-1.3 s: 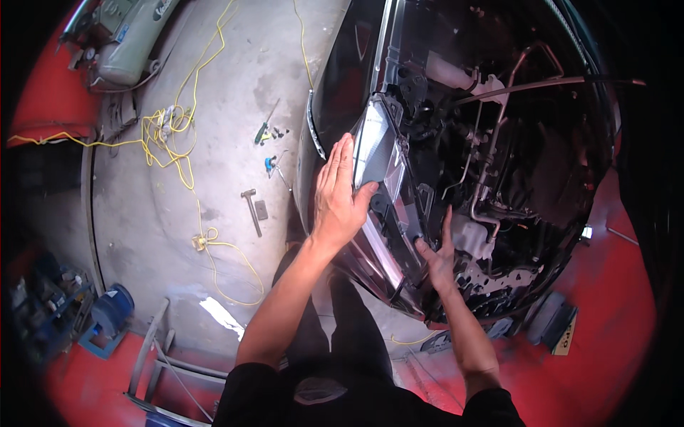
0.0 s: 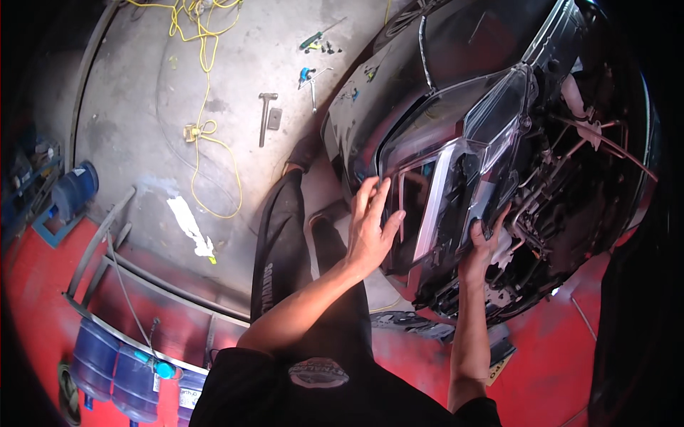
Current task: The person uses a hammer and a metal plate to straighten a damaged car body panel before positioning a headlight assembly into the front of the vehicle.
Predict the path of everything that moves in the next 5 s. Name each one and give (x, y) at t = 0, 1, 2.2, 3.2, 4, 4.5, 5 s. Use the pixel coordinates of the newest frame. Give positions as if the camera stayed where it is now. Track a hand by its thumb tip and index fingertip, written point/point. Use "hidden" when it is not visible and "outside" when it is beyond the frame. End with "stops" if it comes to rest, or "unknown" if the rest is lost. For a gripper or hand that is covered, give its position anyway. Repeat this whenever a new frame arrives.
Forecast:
car headlight assembly: (451, 184) (461, 172) (469, 183) (461, 178) (462, 177) (468, 179) (467, 183)
left hand: (400, 214)/(386, 182) (442, 177)/(427, 125) (401, 118)/(391, 102) (400, 113)/(386, 98) (395, 116)/(402, 98) (398, 124)/(404, 115) (393, 119)/(407, 113)
right hand: (478, 221)/(504, 202) (481, 227)/(503, 211) (492, 227)/(490, 211) (487, 224)/(495, 208) (485, 227)/(491, 211) (489, 229)/(496, 214) (485, 236)/(494, 218)

